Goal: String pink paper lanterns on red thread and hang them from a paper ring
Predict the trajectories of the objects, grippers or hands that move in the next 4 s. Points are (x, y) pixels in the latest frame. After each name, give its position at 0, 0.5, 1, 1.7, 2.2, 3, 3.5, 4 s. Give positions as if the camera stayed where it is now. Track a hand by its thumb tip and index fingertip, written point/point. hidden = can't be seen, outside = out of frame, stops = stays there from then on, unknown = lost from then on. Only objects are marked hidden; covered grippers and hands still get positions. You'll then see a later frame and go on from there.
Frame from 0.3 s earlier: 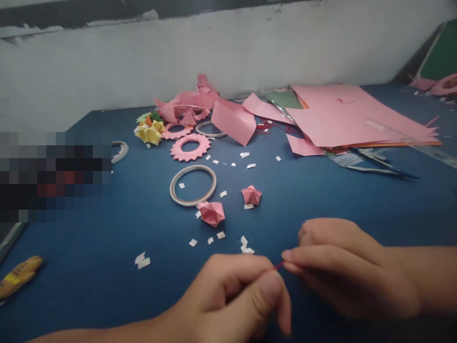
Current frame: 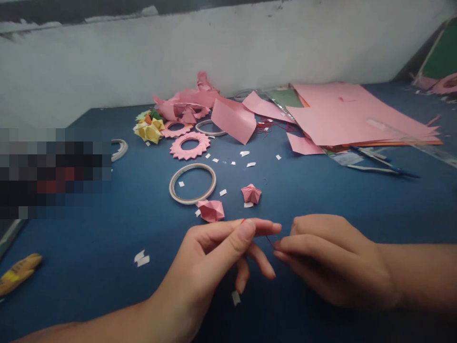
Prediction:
red thread: (270, 241) (278, 259) (275, 244) (281, 259) (281, 256) (274, 238) (280, 242) (274, 245)
left hand: (260, 223)/(283, 235) (269, 261)/(289, 284) (275, 248)/(280, 287) (284, 259)/(273, 303) (279, 251)/(272, 294) (256, 236)/(275, 256) (260, 232)/(270, 256) (264, 239)/(274, 265)
right hand: (287, 252)/(282, 257) (300, 262)/(283, 264) (294, 241)/(285, 256) (301, 261)/(277, 261) (288, 259)/(275, 266) (289, 238)/(281, 246) (289, 250)/(281, 243) (279, 253)/(273, 242)

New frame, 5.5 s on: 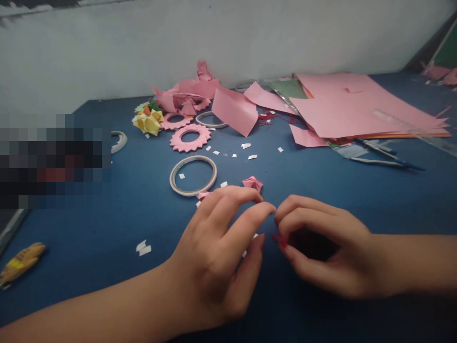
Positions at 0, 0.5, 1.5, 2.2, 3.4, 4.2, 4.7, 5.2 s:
red thread: (281, 240) (281, 244) (271, 237) (275, 241) (274, 230) (274, 229) (275, 234) (274, 238)
left hand: (250, 233)/(275, 212) (261, 239)/(272, 245) (259, 239)/(266, 253) (265, 239)/(277, 251) (264, 236)/(288, 235) (268, 229)/(279, 248) (266, 238)/(276, 255) (266, 237)/(270, 263)
right hand: (285, 246)/(288, 252) (283, 248)/(283, 250) (284, 236)/(280, 236) (286, 240)/(282, 238) (287, 232)/(283, 232) (287, 232)/(281, 233) (283, 233)/(279, 235) (287, 234)/(267, 228)

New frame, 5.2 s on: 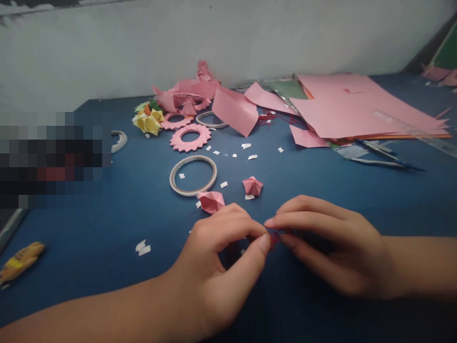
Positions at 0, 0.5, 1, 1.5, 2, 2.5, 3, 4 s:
red thread: (274, 238) (273, 237) (273, 238) (272, 233) (271, 230) (270, 228) (268, 224) (277, 241)
left hand: (265, 238)/(269, 263) (264, 235)/(272, 258) (261, 233)/(269, 258) (254, 221)/(261, 249) (250, 218)/(258, 247) (248, 215)/(253, 243) (242, 207)/(246, 233) (263, 263)/(263, 288)
right hand: (287, 234)/(267, 228) (288, 233)/(270, 234) (286, 234)/(274, 237) (289, 233)/(276, 238) (289, 234)/(281, 237) (289, 234)/(284, 239) (288, 231)/(284, 240) (287, 237)/(281, 246)

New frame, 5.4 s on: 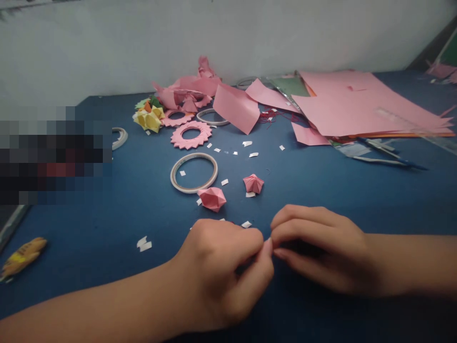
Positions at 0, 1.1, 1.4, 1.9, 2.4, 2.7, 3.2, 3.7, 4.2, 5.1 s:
red thread: hidden (277, 237) (276, 233) (274, 230) (274, 234) (273, 236) (268, 241) (279, 242) (272, 231) (261, 214)
larger pink paper lantern: (212, 199) (212, 199) (212, 199) (212, 199) (212, 199) (212, 199) (212, 199) (212, 199) (212, 199) (220, 222)
left hand: (259, 248)/(244, 282) (263, 243)/(273, 251) (262, 241)/(271, 243) (264, 240)/(270, 240) (260, 248)/(263, 258) (259, 249)/(260, 263) (257, 242)/(269, 244) (263, 246)/(265, 249) (261, 246)/(269, 247) (222, 224)/(227, 233)
right hand: (277, 250)/(272, 250) (283, 237)/(273, 233) (285, 234)/(280, 234) (285, 233)/(276, 233) (286, 235)/(279, 240) (282, 236)/(278, 241) (281, 244)/(270, 247) (283, 241)/(277, 253) (283, 249)/(287, 261) (286, 227)/(299, 244)

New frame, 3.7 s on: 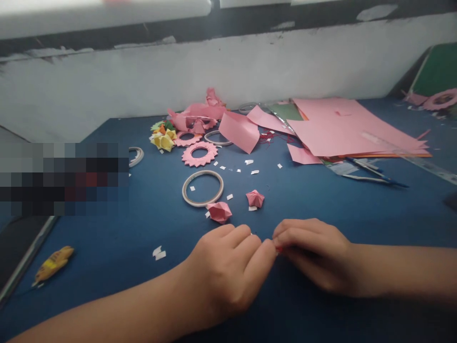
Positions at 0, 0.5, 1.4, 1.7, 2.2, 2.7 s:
red thread: (279, 250) (273, 240) (263, 226) (287, 210) hidden hidden
larger pink paper lantern: (219, 212) (219, 212) (230, 232) (248, 234) (252, 239) (253, 235)
left hand: (265, 252)/(267, 257) (264, 253)/(270, 254) (230, 233)/(235, 242) (251, 243)/(259, 246) (255, 251)/(263, 244) (260, 244)/(258, 248)
right hand: (283, 250)/(277, 260) (282, 256)/(286, 267) (284, 237)/(296, 252) (296, 221)/(293, 225) (279, 260)/(266, 255) unknown

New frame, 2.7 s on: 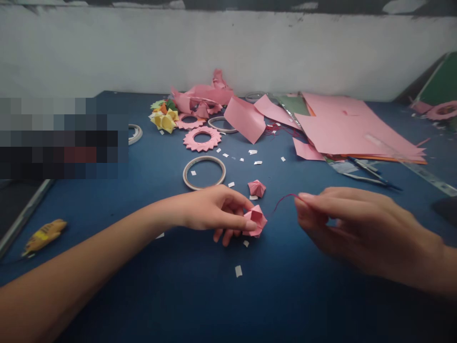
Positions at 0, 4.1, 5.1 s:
larger pink paper lantern: (255, 221) (259, 212) (262, 212)
silver and blue drawing compass: (368, 174) (285, 236) (293, 243)
left hand: (261, 229)/(258, 234) (257, 222)/(264, 211) (260, 223)/(267, 213)

